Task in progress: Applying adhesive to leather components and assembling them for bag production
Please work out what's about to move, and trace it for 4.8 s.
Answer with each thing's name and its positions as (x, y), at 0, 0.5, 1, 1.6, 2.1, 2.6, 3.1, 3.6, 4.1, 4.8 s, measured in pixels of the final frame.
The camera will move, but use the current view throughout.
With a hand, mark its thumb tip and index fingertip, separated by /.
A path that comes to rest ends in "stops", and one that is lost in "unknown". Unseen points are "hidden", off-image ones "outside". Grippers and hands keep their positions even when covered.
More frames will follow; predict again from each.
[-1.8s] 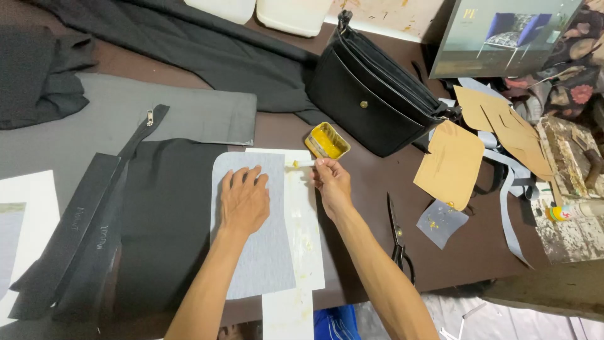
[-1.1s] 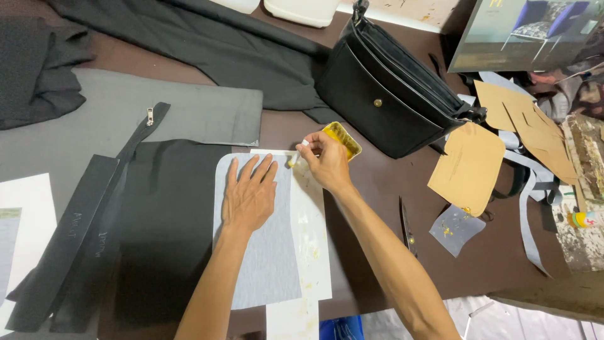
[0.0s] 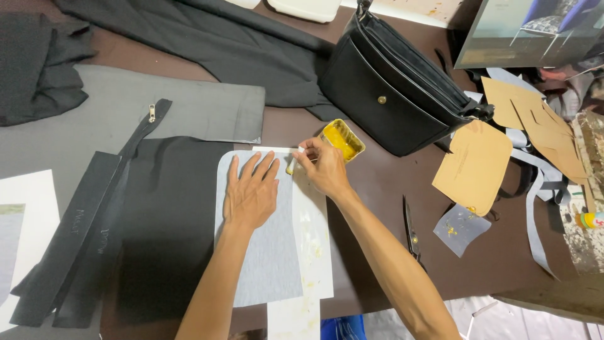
small white glue brush: (295, 161) (294, 188) (299, 146) (296, 156) (295, 198) (299, 145) (293, 172) (301, 144) (297, 161) (295, 152)
right hand: (295, 154)/(300, 150) (294, 179)/(296, 177) (300, 139)/(305, 135) (295, 149)/(300, 146) (294, 190)/(296, 187) (300, 140)/(305, 136) (293, 167)/(297, 164) (302, 135)/(308, 133) (295, 154)/(300, 151) (296, 146)/(301, 143)

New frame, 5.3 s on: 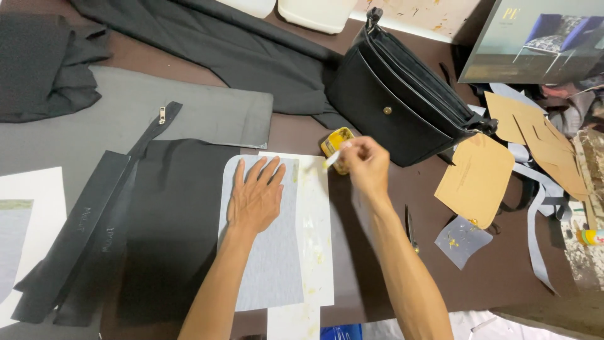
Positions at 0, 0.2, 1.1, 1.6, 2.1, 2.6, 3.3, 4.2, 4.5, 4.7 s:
small white glue brush: (335, 156) (354, 139) (347, 137) (359, 154) (313, 183) (300, 175) (303, 165) (306, 151) (301, 154) (301, 161)
right hand: (342, 150)/(340, 146) (357, 136)/(361, 131) (346, 137)/(349, 134) (367, 146)/(369, 147) (323, 177)/(324, 172) (302, 169)/(307, 165) (304, 159)/(308, 154) (310, 149)/(313, 142) (302, 149)/(305, 144) (302, 154)/(306, 151)

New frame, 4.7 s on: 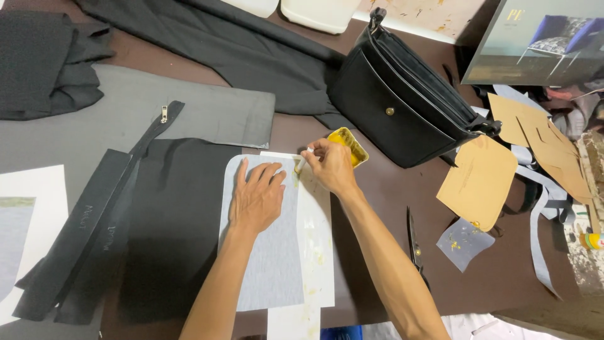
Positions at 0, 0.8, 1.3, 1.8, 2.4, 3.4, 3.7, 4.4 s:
small white glue brush: (303, 161) (303, 151) (299, 181) (299, 160) (308, 167) (305, 166) (300, 188) (298, 182)
right hand: (304, 154)/(308, 151) (304, 146)/(308, 142) (299, 174)/(302, 171) (299, 155)/(304, 150) (314, 161)/(318, 161) (311, 160)/(314, 158) (303, 179)/(308, 179) (298, 178)/(302, 173)

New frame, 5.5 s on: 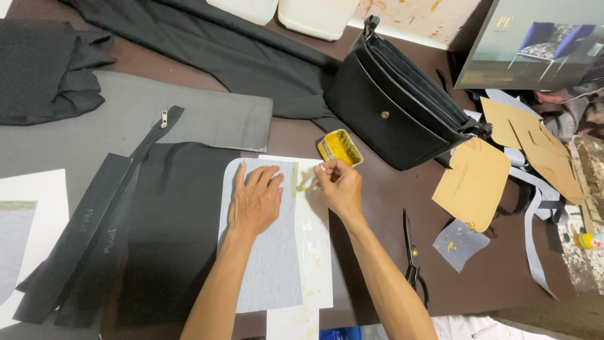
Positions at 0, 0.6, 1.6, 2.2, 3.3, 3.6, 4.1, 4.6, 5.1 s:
small white glue brush: (311, 180) (298, 196) (351, 152) (340, 212) (300, 191) (296, 197) (309, 209) (296, 191) (296, 187)
left hand: (281, 189)/(282, 178) (280, 189)/(282, 178) (282, 188)/(283, 178) (275, 199)/(282, 178) (269, 207)/(281, 198) stops
right hand: (316, 170)/(318, 168) (298, 187)/(304, 185) (352, 151)/(358, 148) (343, 206)/(349, 201) (303, 183)/(310, 185) (298, 191)/(305, 190) (310, 202)/(316, 201) (296, 185)/(301, 183) (298, 179)/(303, 177)

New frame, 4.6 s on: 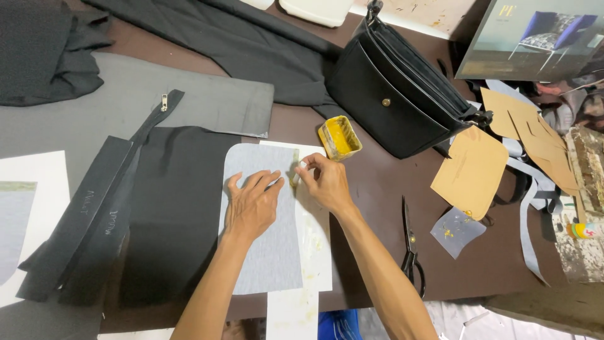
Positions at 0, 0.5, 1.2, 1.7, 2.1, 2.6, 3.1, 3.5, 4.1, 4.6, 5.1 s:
small white glue brush: (297, 177) (298, 173) (303, 180) (303, 207) (295, 186) (304, 188) (296, 218) (297, 191) (299, 190) (299, 219) (297, 201)
right hand: (297, 170)/(303, 168) (300, 164)/(305, 162) (305, 172)/(311, 173) (302, 199)/(308, 199) (295, 180)/(302, 178) (310, 180)/(314, 180) (296, 209)/(303, 208) (299, 186)/(304, 186) (304, 183)/(308, 184) (298, 211)/(304, 210) (296, 193)/(303, 195)

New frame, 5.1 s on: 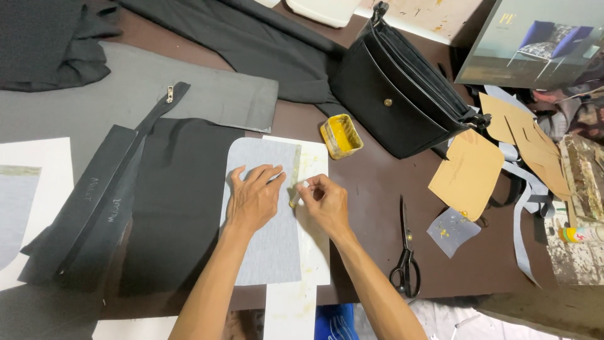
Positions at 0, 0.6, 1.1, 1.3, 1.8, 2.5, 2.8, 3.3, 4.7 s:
small white glue brush: (298, 195) (305, 187) (308, 211) (312, 184) (296, 210) (294, 188) (295, 215) (323, 164) (354, 126)
right hand: (298, 188)/(305, 189) (312, 181)/(314, 181) (309, 199)/(311, 201) (321, 176)/(322, 176) (292, 202)/(299, 201) (291, 181)/(298, 181) (294, 206)/(300, 206) (333, 158)/(335, 158) (359, 124)/(362, 118)

